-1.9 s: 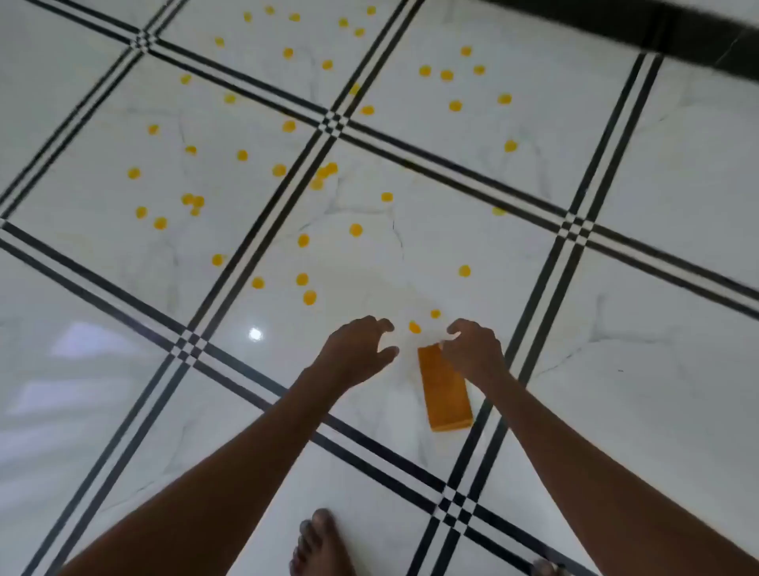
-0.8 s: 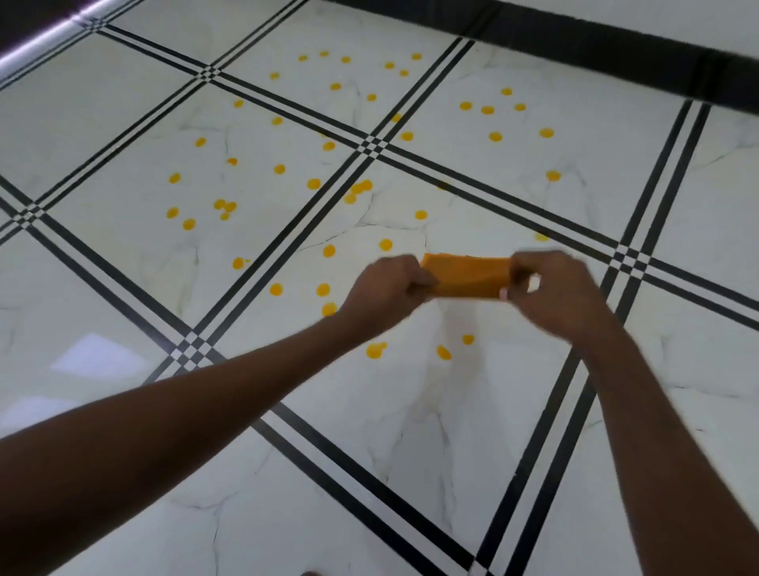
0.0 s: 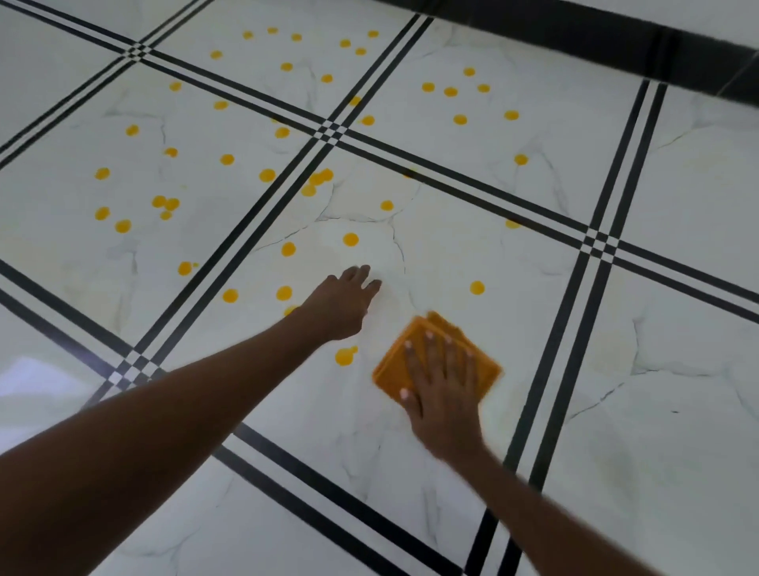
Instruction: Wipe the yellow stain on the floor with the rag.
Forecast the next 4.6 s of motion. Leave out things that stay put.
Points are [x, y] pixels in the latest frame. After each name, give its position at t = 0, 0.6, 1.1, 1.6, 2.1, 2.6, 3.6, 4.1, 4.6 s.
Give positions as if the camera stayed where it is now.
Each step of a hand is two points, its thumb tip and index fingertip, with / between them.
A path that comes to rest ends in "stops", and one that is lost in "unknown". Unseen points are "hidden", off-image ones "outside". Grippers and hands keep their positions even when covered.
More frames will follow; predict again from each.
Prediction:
orange rag: [436, 366] [489, 287] [500, 274] [536, 239] [509, 298] [424, 284] [313, 245] [306, 268] [287, 234]
left hand: [362, 304]/[375, 271] [359, 301]/[380, 272] [375, 323]/[381, 267] [379, 316]/[377, 259] [362, 321]/[367, 265] [245, 334]/[232, 278] [183, 383]/[150, 304] [184, 380]/[149, 301] [183, 366]/[153, 295]
right hand: [406, 385]/[414, 340] [472, 293]/[479, 266] [476, 284]/[488, 251] [511, 240]/[533, 220] [483, 286]/[514, 268] [394, 290]/[414, 258] [286, 257]/[296, 224] [278, 282]/[294, 249] [263, 250]/[270, 217]

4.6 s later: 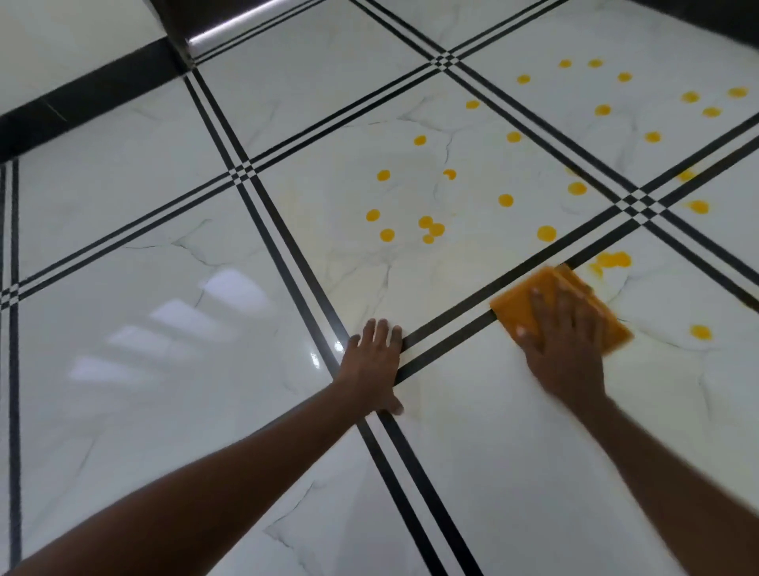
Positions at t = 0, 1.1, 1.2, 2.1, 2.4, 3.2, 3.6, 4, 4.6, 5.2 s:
orange rag: [560, 318] [638, 365] [606, 332] outside [664, 289] outside [755, 315] outside outside outside
left hand: [402, 408]/[400, 322] [530, 366]/[512, 271] [529, 367]/[513, 272] [608, 376]/[591, 289] [593, 377]/[580, 294] [628, 353]/[591, 298] [700, 347]/[674, 289] [692, 330]/[670, 280] [691, 329]/[673, 283] [711, 349]/[738, 268]
right hand: [525, 324]/[543, 288] [589, 367]/[629, 334] [571, 351]/[582, 307] outside [637, 301]/[639, 270] [743, 361]/outside outside outside outside outside

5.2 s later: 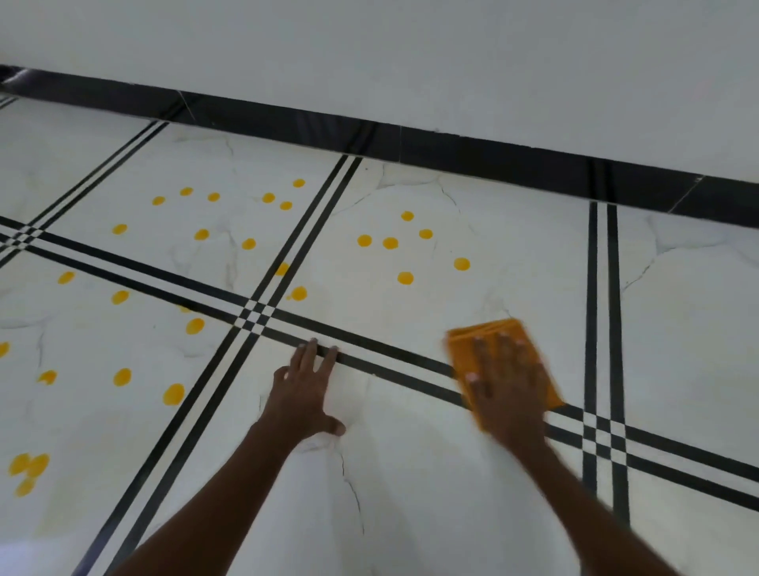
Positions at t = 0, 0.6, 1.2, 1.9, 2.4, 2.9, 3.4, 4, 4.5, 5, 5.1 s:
orange rag: [502, 372] [501, 288] [492, 265] [394, 235] [396, 231] [416, 234] [422, 236] [319, 269] [310, 278] [333, 275] [305, 289]
left hand: [345, 426]/[331, 342] [355, 396]/[339, 310] [354, 397]/[338, 312] [349, 399]/[338, 315] [350, 400]/[338, 315] [352, 398]/[339, 315] [351, 399]/[340, 315] [307, 449]/[263, 368] [296, 451]/[261, 369] stops
right hand: [474, 374]/[485, 344] [477, 285]/[491, 268] [458, 264]/[477, 253] [363, 242]/[381, 225] [370, 230]/[388, 220] [387, 240]/[400, 227] [390, 242]/[406, 226] [296, 280]/[307, 261] [284, 289]/[296, 268] [305, 285]/[316, 269] [279, 304]/[288, 281]

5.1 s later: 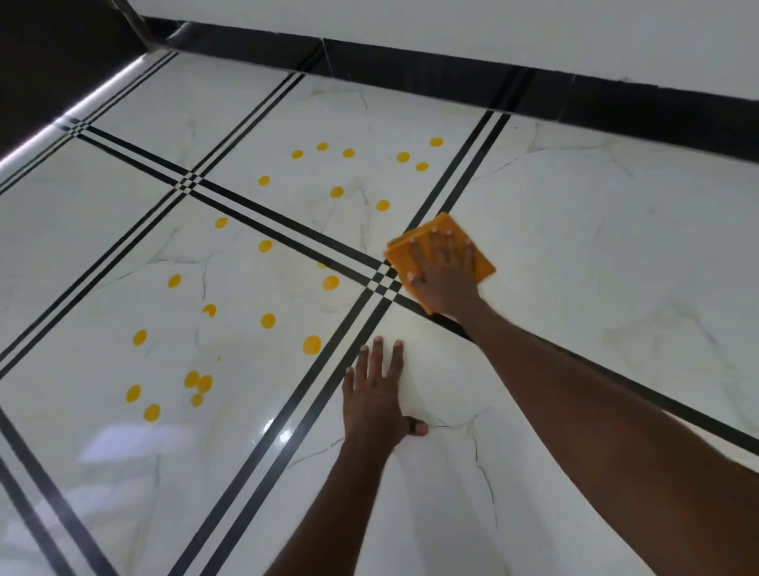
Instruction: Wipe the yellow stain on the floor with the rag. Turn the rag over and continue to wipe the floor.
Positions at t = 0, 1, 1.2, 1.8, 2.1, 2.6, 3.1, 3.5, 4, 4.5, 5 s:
orange rag: [439, 260] [484, 281] [432, 338] [465, 324] [469, 326] [372, 235] [459, 197] [521, 164] [467, 239] [474, 214] [435, 259]
left hand: [423, 422]/[394, 338] [406, 468]/[376, 376] [381, 439]/[369, 385] [371, 338]/[351, 318] [351, 346]/[345, 320] [371, 189]/[370, 208] [326, 268]/[335, 252] [476, 148]/[464, 134] [426, 172]/[383, 162] [413, 121]/[397, 74] [368, 210]/[356, 204]
right hand: [413, 273]/[420, 249] [444, 297]/[461, 269] [409, 373]/[405, 331] [473, 343]/[482, 334] [455, 296]/[461, 292] [350, 164]/[348, 187] [481, 53]/[461, 32] outside [569, 162]/[556, 146] [605, 98]/[610, 72] [509, 154]/[513, 146]

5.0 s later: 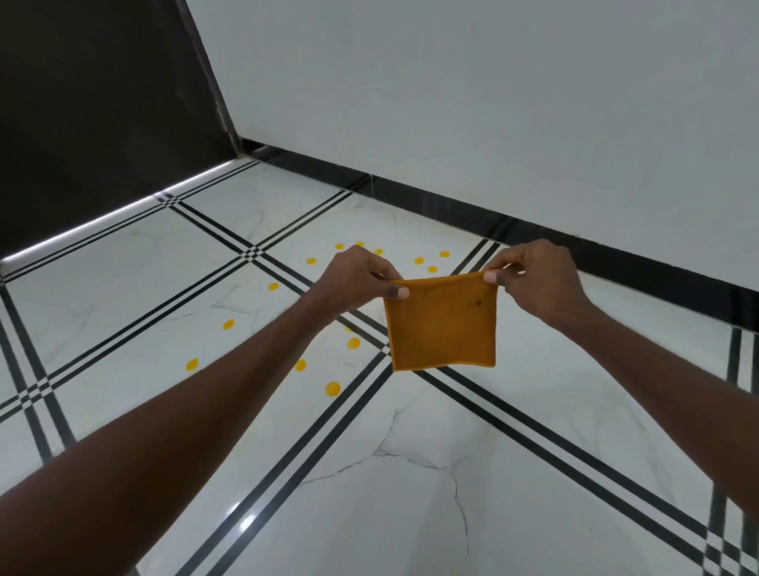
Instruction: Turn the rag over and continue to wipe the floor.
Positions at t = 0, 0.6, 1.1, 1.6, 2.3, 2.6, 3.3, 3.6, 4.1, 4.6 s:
orange rag: [441, 322] [389, 413] [349, 387] [337, 343] [311, 347] [265, 430] [184, 424] [243, 396] [231, 369] [225, 417]
left hand: [409, 289]/[401, 285] [320, 413]/[323, 417] [296, 466]/[286, 400] [300, 463]/[285, 399] [248, 466]/[239, 423] [185, 510]/[141, 460] [169, 532]/[121, 473] [170, 531]/[122, 471] [169, 534]/[125, 472] [163, 523]/[126, 472]
right hand: [486, 272]/[489, 268] [399, 425]/[404, 415] [329, 397]/[340, 367] [323, 355]/[330, 330] [299, 363]/[303, 336] [242, 460]/[253, 416] [170, 446]/[157, 420] [223, 419]/[231, 382] [211, 390]/[218, 364] [208, 442]/[211, 405]

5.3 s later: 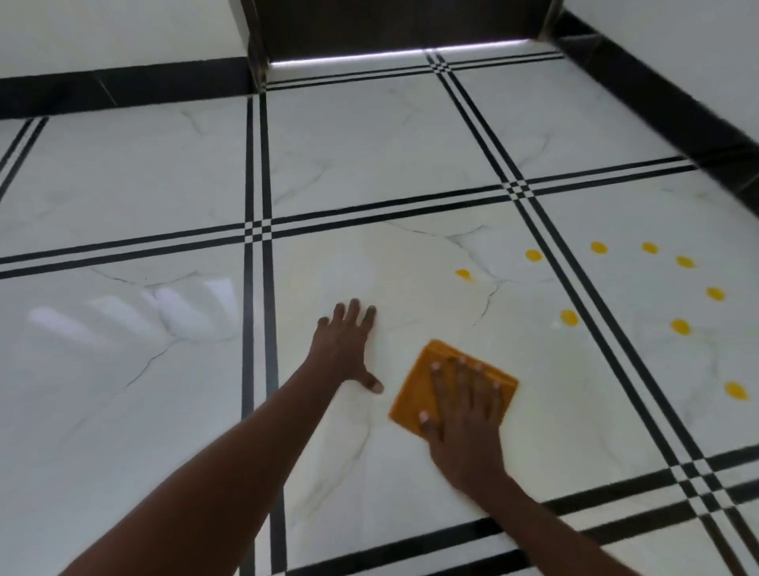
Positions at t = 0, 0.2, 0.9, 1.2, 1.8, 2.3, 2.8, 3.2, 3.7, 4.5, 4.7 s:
orange rag: [453, 393] [441, 288] [453, 273] [556, 321] [572, 301] [574, 291] [565, 320] [538, 347] [587, 365] [602, 376] [607, 377]
left hand: [381, 389]/[368, 303] [379, 385]/[369, 303] [378, 388]/[370, 303] [391, 382]/[376, 294] [414, 379]/[417, 291] [413, 376]/[418, 289] [415, 379]/[418, 290] [479, 325]/[470, 288] [511, 373]/[502, 313] stops
right hand: [426, 412]/[441, 366] [424, 294]/[434, 274] [434, 286]/[441, 262] [531, 322]/[559, 304] [542, 297]/[569, 281] [549, 285]/[577, 270] [544, 324]/[566, 298] [519, 355]/[533, 321] [561, 368]/[585, 340] [620, 350]/[617, 341] [665, 370]/[662, 360]

